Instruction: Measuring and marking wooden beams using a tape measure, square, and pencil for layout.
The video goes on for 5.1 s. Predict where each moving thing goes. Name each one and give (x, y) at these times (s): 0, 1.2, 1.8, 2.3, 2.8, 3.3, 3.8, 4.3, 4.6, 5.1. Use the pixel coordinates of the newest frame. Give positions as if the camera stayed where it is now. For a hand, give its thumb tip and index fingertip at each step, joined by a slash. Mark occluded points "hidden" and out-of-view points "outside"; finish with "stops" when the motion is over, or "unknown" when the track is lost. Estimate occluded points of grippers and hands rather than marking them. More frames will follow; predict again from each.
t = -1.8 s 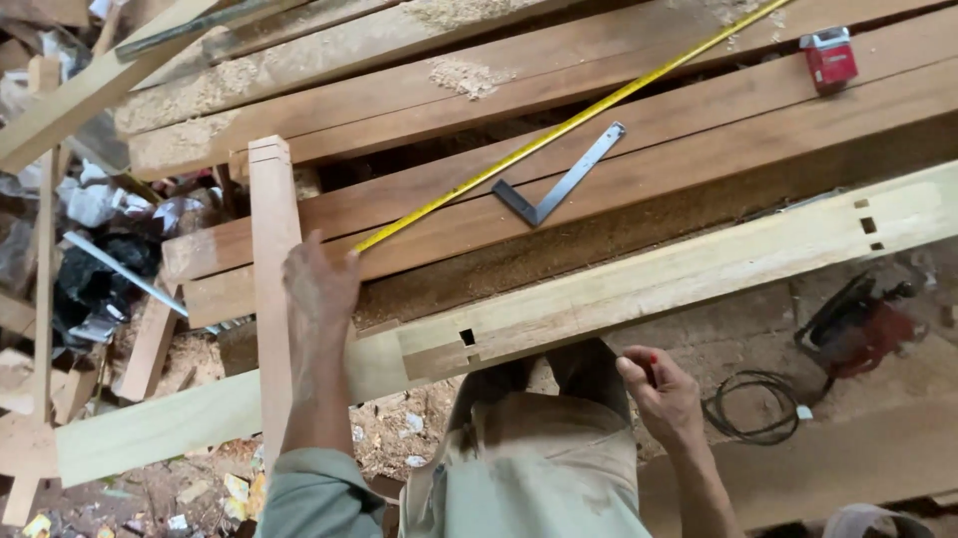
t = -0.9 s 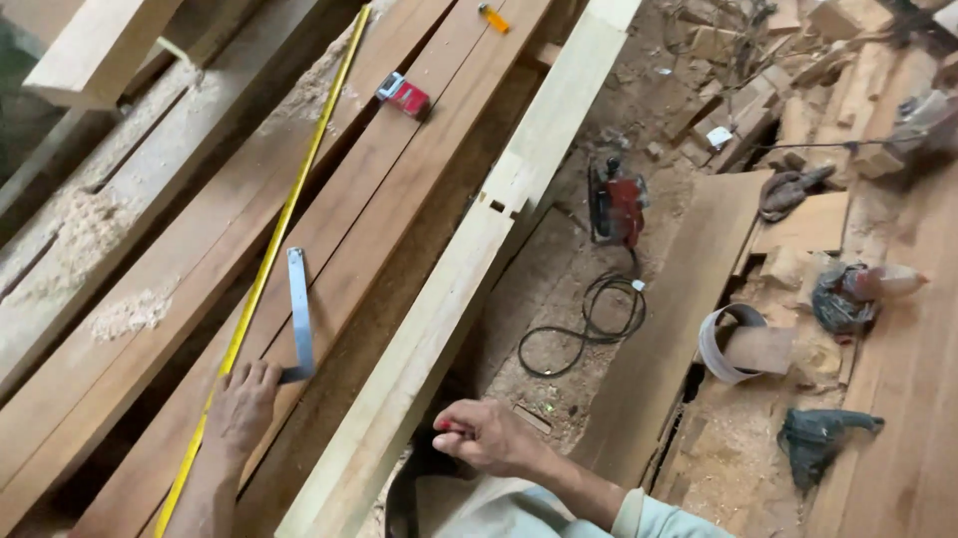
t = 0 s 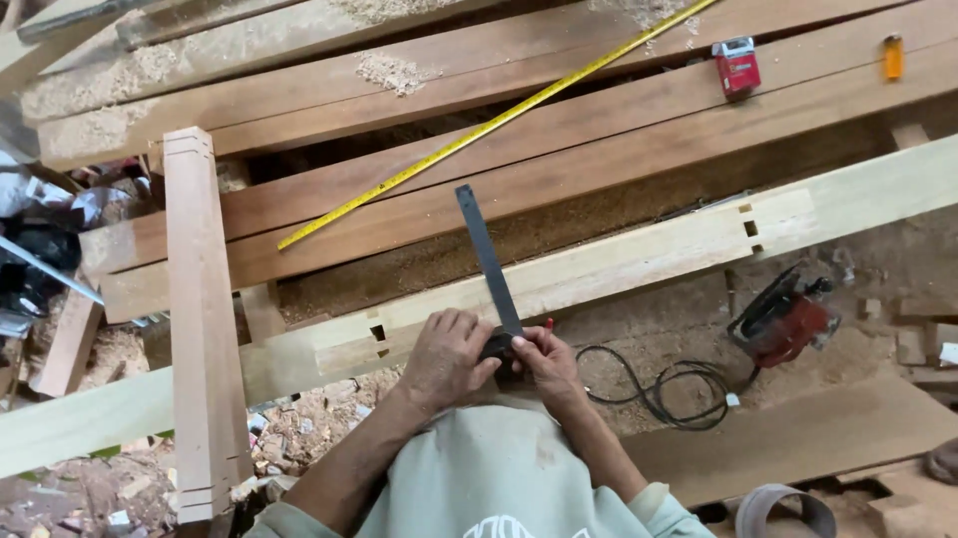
red pencil: (548, 326) (552, 319) (585, 329) (548, 307) (543, 302) (555, 312) (556, 318) (559, 335) (563, 317) (544, 304)
left hand: (497, 363)/(489, 327) (499, 353)/(509, 291) stops
right hand: (517, 341)/(512, 336) (521, 333)/(520, 328) (579, 304)/(554, 315) (524, 291)/(526, 282) (522, 287)/(522, 280) (529, 304)/(527, 299) (530, 308)/(527, 304) (531, 324)/(528, 320) (538, 303)/(535, 299) (517, 291)/(516, 284)

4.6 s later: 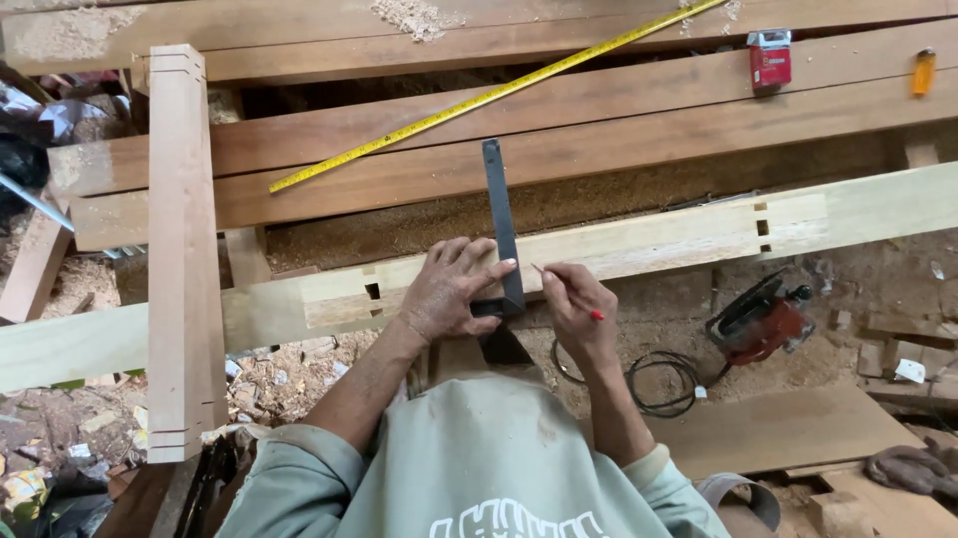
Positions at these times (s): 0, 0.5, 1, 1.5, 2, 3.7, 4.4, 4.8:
metal try square: (504, 235) (502, 233) (500, 235) (500, 232) (482, 223) hidden (325, 150) (309, 143)
red pencil: (569, 293) (551, 278) (562, 313) (559, 311) (555, 330) (557, 416) (615, 376) (641, 358)
right hand: (546, 277)/(542, 272) (525, 262)/(524, 255) (533, 296)/(530, 291) (534, 293)/(531, 287) (552, 334)/(552, 349) (548, 430)/(540, 426) (563, 395)/(560, 389) (641, 384)/(632, 375)

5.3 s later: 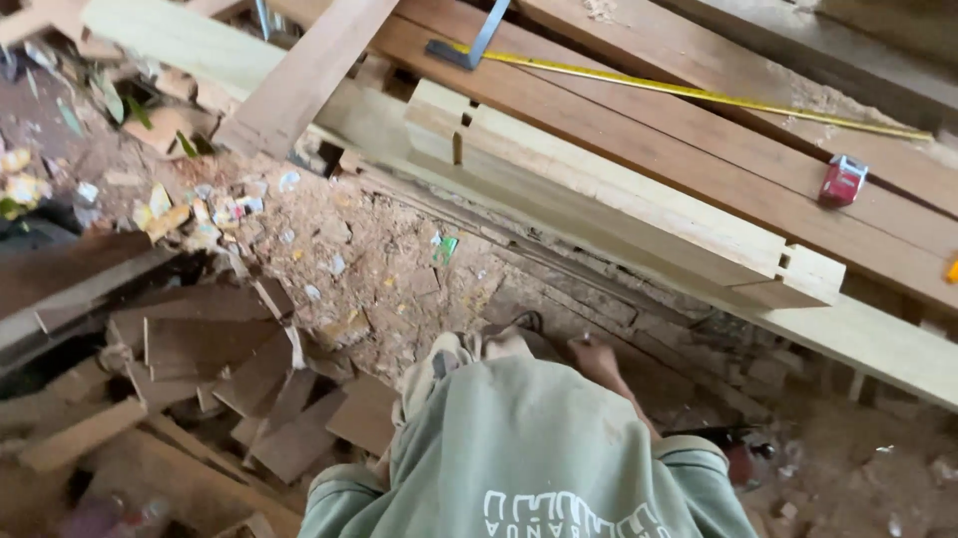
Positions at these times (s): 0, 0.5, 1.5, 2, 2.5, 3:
red pencil: (585, 339) (582, 341) (633, 360) (644, 391) (853, 300) (866, 95)
pale notched wooden board: (617, 179) (617, 179) (641, 224) (712, 172) (804, 103) outside
left hand: (418, 368)/(409, 364) (385, 388)/(376, 388) (638, 216)/(639, 185) unknown
right hand: (569, 348)/(577, 351) (566, 352)/(569, 354) (627, 359)/(619, 364) (634, 393)/(629, 400) (835, 283)/(828, 299) (837, 72)/(871, 39)

